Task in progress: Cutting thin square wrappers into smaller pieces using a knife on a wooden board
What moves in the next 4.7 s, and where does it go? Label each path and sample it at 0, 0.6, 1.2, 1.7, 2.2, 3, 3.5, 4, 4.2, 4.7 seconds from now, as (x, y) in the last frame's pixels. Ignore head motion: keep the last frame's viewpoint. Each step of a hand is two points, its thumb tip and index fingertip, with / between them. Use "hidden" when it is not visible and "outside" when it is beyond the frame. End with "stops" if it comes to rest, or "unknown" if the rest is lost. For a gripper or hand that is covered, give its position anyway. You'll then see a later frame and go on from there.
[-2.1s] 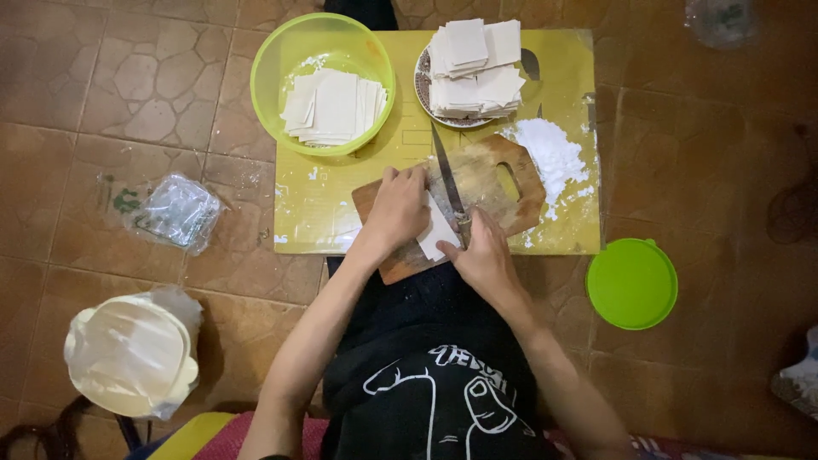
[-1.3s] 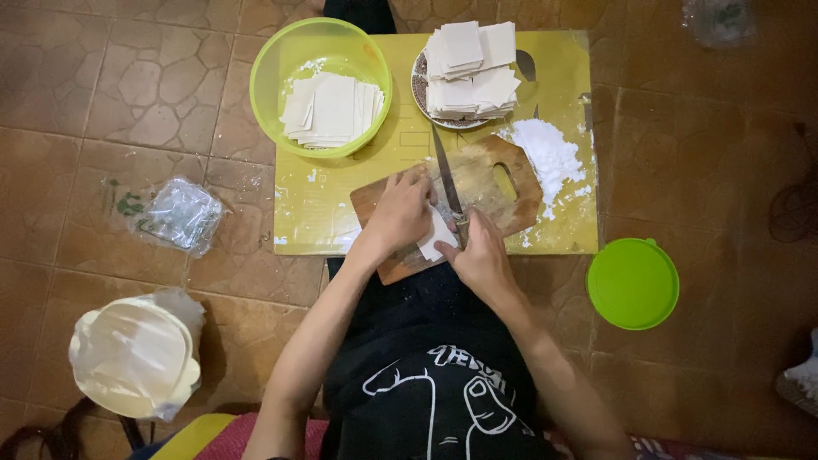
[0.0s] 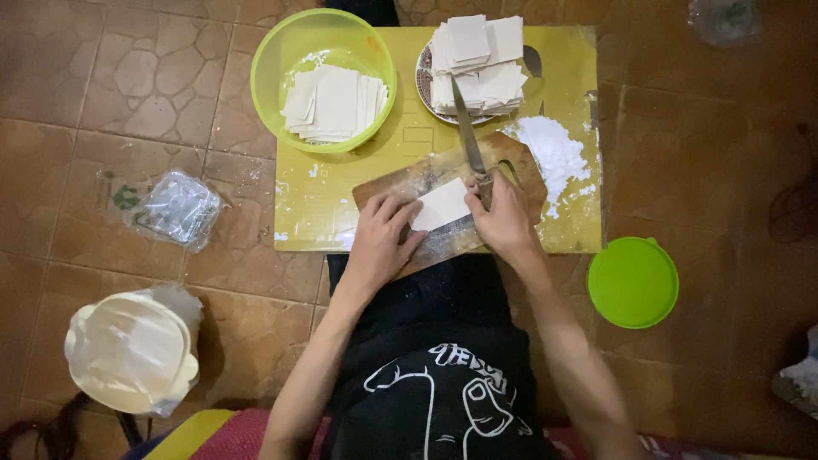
kitchen knife: (470, 143) (466, 213) (444, 212) (446, 212) (444, 215) (486, 266) (421, 172) (436, 160) (437, 158) (432, 137)
left hand: (423, 235)/(419, 205) (426, 233)/(418, 204) (427, 233)/(419, 206) (424, 225)/(432, 185) (424, 221)/(459, 178) (428, 216)/(451, 162) (434, 230)/(417, 203) (434, 226)/(422, 199) (420, 211)/(416, 193) (405, 196)/(409, 184)
right hand: (469, 195)/(477, 185) (471, 253)/(483, 236) (460, 263)/(459, 220) (463, 266)/(457, 223) (475, 276)/(456, 223) (513, 307)/(520, 263) (459, 206)/(454, 185) (466, 220)/(468, 176) (472, 210)/(476, 185) (435, 202)/(441, 189)

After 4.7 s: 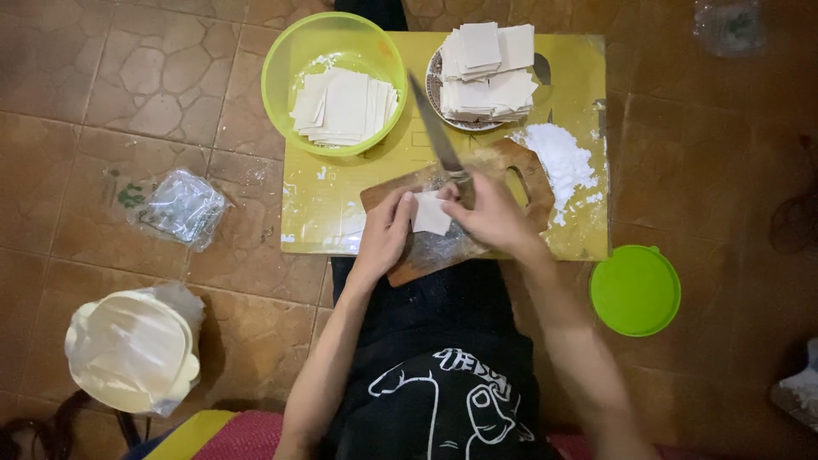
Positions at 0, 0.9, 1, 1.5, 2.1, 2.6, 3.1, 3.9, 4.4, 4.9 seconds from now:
kitchen knife: (441, 141) (450, 169) (456, 160) (550, 16) (520, 80) (497, 118) (506, 116) stops
small stack of white wrappers: (431, 212) (442, 208) (439, 201) (514, 92) hidden hidden hidden hidden hidden hidden
small stack of white wrappers: hidden hidden hidden hidden hidden hidden hidden hidden (339, 97) (348, 72)
left hand: (413, 198)/(417, 186) (429, 215)/(429, 192) (427, 215)/(417, 184) (427, 215)/(413, 181) (344, 126)/(346, 99) (330, 93)/(324, 71) (309, 80)/(316, 64) (320, 75)/(333, 72) (323, 72)/(333, 64) (317, 49)/(328, 40)
right hand: (443, 205)/(449, 192) (454, 207)/(464, 203) (455, 196)/(466, 194) (536, 80)/(547, 71) (498, 146)/(504, 154) (477, 179)/(491, 180) stops

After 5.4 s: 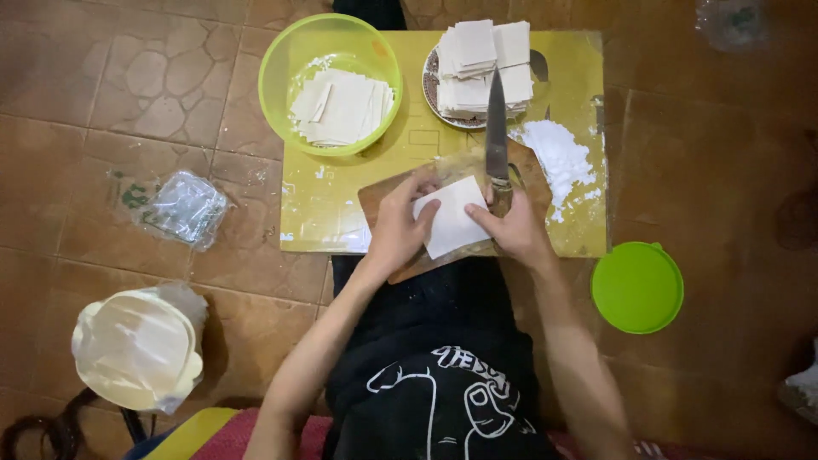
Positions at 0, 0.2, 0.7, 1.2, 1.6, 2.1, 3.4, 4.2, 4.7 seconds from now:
kitchen knife: (497, 138) (481, 147) (481, 144) (489, 222) (467, 220) (462, 214) (457, 215) (486, 267) (491, 183)
left hand: (437, 202)/(434, 182) (434, 213)/(429, 192) (443, 240)/(432, 199) (447, 241)/(434, 198) (433, 218)/(439, 172) (441, 216)/(471, 158) (441, 216)/(472, 156) (440, 215)/(471, 162) (437, 213)/(434, 181)
right hand: (472, 208)/(487, 205) (473, 204)/(492, 194) (471, 198)/(490, 182) (487, 250)/(496, 237) (478, 266)/(478, 223) (475, 267)/(471, 224) (487, 281)/(472, 224) (506, 318)/(511, 271) (483, 230)/(511, 218)

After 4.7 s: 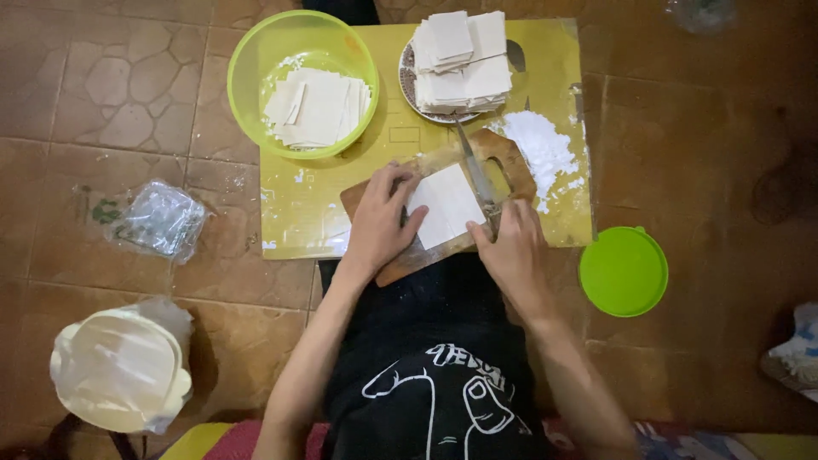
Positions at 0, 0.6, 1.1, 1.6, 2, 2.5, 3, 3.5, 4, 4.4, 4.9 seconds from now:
kitchen knife: (477, 176) (484, 160) (443, 205) (454, 182) (457, 182) (455, 182) (454, 183) (472, 176) (464, 149) (441, 146) (462, 211)
small stack of white wrappers: (444, 206) (440, 205) (425, 213) (431, 215) (431, 218) (432, 220) (433, 220) (440, 216) (437, 199) stops
left hand: (423, 209)/(418, 177) (424, 207)/(416, 180) (395, 196)/(405, 175) (424, 211)/(417, 174) (425, 208)/(413, 174) (422, 203)/(418, 176) (420, 203)/(414, 180) (424, 206)/(423, 198) (406, 213)/(418, 190) (410, 215)/(411, 197) (422, 227)/(414, 204)
right hand: (471, 224)/(498, 210) (464, 222)/(485, 209) (430, 246)/(443, 226) (442, 242)/(463, 224) (441, 241)/(464, 220) (439, 242)/(463, 219) (439, 243)/(473, 209) (447, 232)/(474, 211) (453, 200)/(461, 188) (449, 188)/(465, 174) (467, 242)/(476, 223)

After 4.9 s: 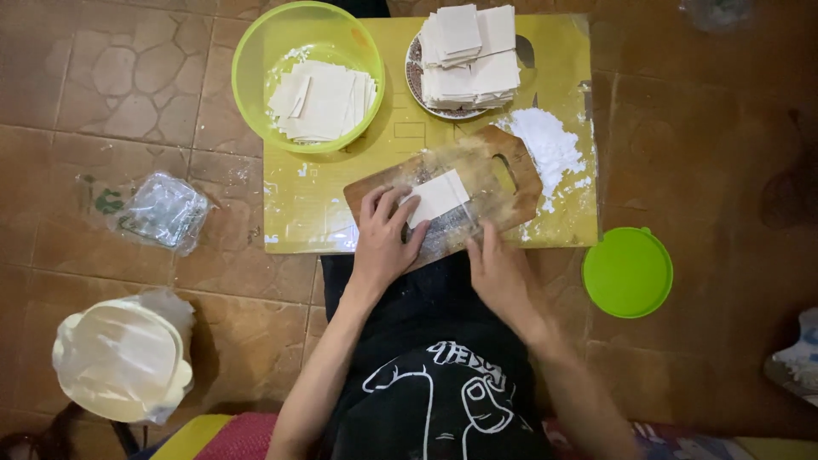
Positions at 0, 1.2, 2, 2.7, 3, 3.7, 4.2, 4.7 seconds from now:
kitchen knife: (465, 208) (439, 209) (438, 206) (447, 227) (462, 250) (413, 163) (421, 157) (424, 156)
left hand: (424, 224)/(417, 200) (423, 225)/(417, 203) (416, 205)/(459, 170) (418, 206)/(459, 171) (418, 204)/(458, 170) (425, 224)/(408, 187) (425, 225)/(412, 182) (422, 212)/(412, 183)
right hand: (469, 240)/(479, 221) (459, 261)/(447, 217) (464, 264)/(449, 215) (478, 296)/(463, 242) (490, 310)/(484, 263) (450, 200)/(457, 184) (453, 214)/(456, 175) (455, 219)/(458, 174)

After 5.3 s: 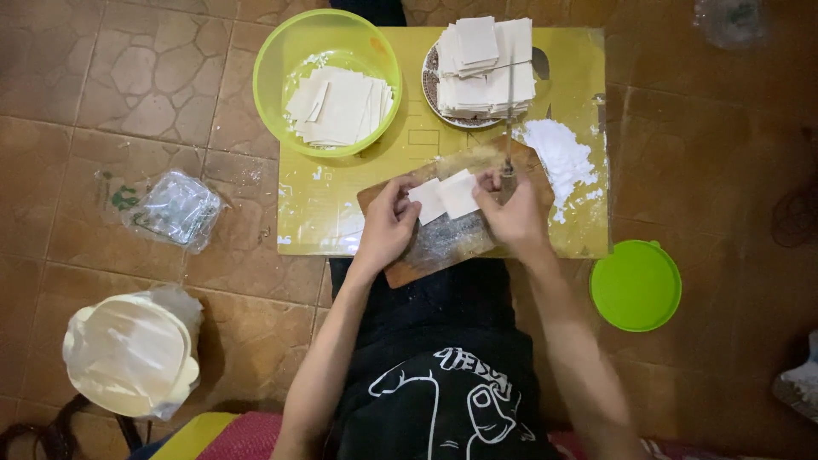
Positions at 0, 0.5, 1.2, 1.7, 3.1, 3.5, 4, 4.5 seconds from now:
kitchen knife: (509, 128) (457, 153) (471, 161) (496, 129) outside outside (561, 96) (551, 108)
small stack of white wrappers: (444, 197) (431, 202) (439, 198) (448, 176) (522, 41) (515, 41) stops
left hand: (418, 204)/(417, 184) (420, 207)/(423, 185) (427, 207)/(432, 187) (428, 207)/(404, 165) (429, 210)/(412, 167) (427, 210)/(412, 169) (360, 111)/(352, 64) (358, 121)/(339, 72)
right hand: (474, 190)/(487, 180) (445, 206)/(460, 186) (451, 200)/(455, 188) (467, 175)/(481, 162) (543, 35)/(565, 16) (542, 36)/(558, 32) (510, 155)/(521, 165) (508, 163)/(522, 169)

